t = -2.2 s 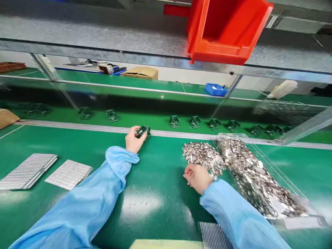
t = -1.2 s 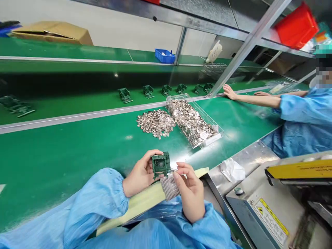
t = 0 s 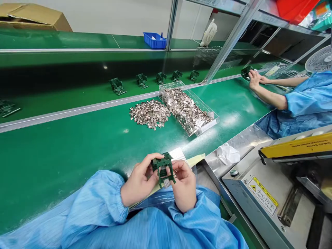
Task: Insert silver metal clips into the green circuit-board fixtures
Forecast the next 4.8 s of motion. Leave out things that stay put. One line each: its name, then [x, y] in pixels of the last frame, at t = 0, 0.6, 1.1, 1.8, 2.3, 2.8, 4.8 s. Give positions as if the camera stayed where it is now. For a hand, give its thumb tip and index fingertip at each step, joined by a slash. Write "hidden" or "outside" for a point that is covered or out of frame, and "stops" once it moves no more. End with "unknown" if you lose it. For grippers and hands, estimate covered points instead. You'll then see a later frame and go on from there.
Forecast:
green plastic fixture: [163, 169] [180, 185] [183, 155] [186, 163] [188, 165] [190, 170] hidden
left hand: [161, 169]/[163, 159] [178, 183]/[179, 172] [186, 160]/[180, 148] [184, 164]/[185, 154] [185, 167]/[187, 156] [186, 170]/[188, 160] [236, 194]/[247, 190]
right hand: [165, 169]/[171, 171] [188, 182]/[189, 183] [182, 184]/[183, 183] [196, 167]/[195, 168] [188, 166]/[187, 167] [192, 169]/[196, 171] unknown

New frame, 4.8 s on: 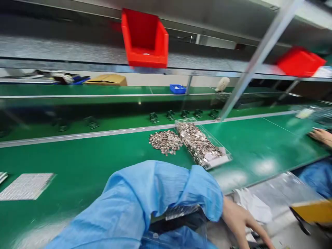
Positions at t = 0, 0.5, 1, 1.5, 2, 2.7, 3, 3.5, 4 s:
green plastic fixture: hidden [214, 176] [134, 118] [140, 117] stops
green plastic fixture: [91, 122] [91, 122] [91, 122] [91, 122] [95, 119] [168, 163] [174, 174] [173, 179] [172, 180]
small silver metal clip: hidden hidden hidden [170, 152] [174, 157] [183, 179] [181, 187] hidden hidden
left hand: outside [206, 178]/[216, 167] [138, 120]/[130, 113] [100, 130]/[87, 125] [102, 126]/[91, 119] [171, 177]/[169, 160] [173, 185]/[177, 168] [172, 187]/[177, 173] [170, 185]/[175, 175]

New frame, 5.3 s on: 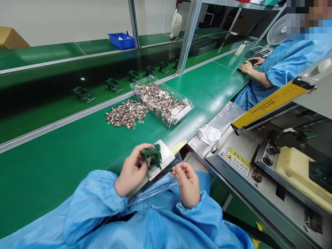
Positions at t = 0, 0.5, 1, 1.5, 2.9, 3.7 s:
green plastic fixture: [152, 157] [153, 142] [146, 136] [161, 144] [161, 146] [157, 148]
silver gridded sheet: [162, 158] [160, 166] [153, 162] [159, 169] stops
left hand: [150, 158]/[151, 146] [156, 147]/[152, 137] [151, 143]/[149, 136] [165, 148]/[161, 140] [163, 148]/[161, 139] [160, 149]/[159, 140]
right hand: [177, 166]/[175, 167] [167, 164]/[168, 167] [168, 164]/[158, 163] [173, 170]/[168, 179] [173, 173]/[174, 179] [172, 150]/[170, 150]

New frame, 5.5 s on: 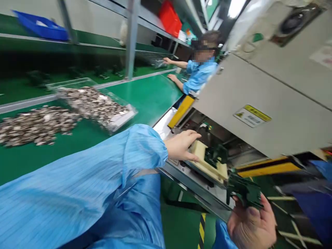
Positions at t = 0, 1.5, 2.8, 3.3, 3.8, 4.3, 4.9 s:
green plastic fixture: [244, 190] [156, 160] outside stops
silver gridded sheet: [97, 184] [97, 184] [97, 184] [94, 174] [92, 172] [92, 172] [90, 171]
white wiping cloth: [156, 136] [156, 136] [158, 135] [129, 173] [115, 184] [109, 190] [110, 190]
left hand: [201, 163]/[205, 138] [152, 168]/[160, 154] outside [101, 193]/[113, 179] [103, 190]/[115, 180] [103, 189]/[114, 181] [106, 187]/[115, 179]

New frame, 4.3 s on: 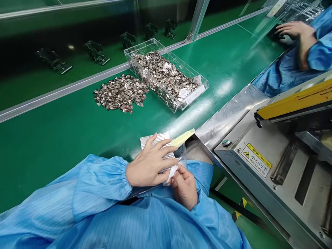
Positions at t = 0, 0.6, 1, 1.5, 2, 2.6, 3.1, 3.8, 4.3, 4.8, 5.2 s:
white wiping cloth: [172, 170] [172, 170] [174, 170] [174, 166] [175, 165] [174, 166] [183, 166] [169, 203] [224, 125] [225, 113] [225, 113]
left hand: [169, 170]/[177, 165] [171, 169]/[178, 164] [172, 169]/[178, 164] [173, 167]/[176, 165] [173, 166]/[176, 164] [173, 165]/[176, 163] [174, 165]/[180, 162] [165, 217]/[172, 216] [82, 144]/[88, 145] [76, 131]/[83, 131] [63, 136]/[70, 128]
right hand: [171, 169]/[169, 173] [169, 165]/[168, 172] [174, 169]/[169, 175] [171, 165]/[168, 172] [171, 164]/[169, 175] [171, 164]/[169, 174] [193, 171]/[183, 172] [169, 211]/[155, 213] [253, 115]/[254, 112] unknown

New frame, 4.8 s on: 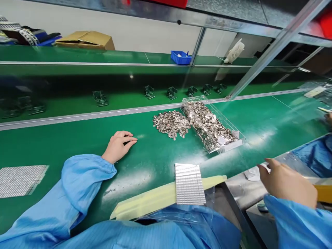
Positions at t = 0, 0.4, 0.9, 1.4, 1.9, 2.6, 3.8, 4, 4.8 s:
green plastic fixture: [100, 98] [100, 98] [100, 98] [96, 98] [168, 174] [173, 186] [118, 162] [105, 148] [112, 151]
small silver metal clip: hidden hidden hidden [180, 134] [184, 181] hidden hidden hidden hidden
left hand: [136, 141]/[137, 142] [128, 141]/[132, 137] [107, 106]/[87, 93] [112, 102]/[95, 95] [173, 185]/[168, 165] [171, 190]/[172, 176] [119, 165]/[113, 156] [106, 151]/[102, 146] [114, 154]/[109, 148]

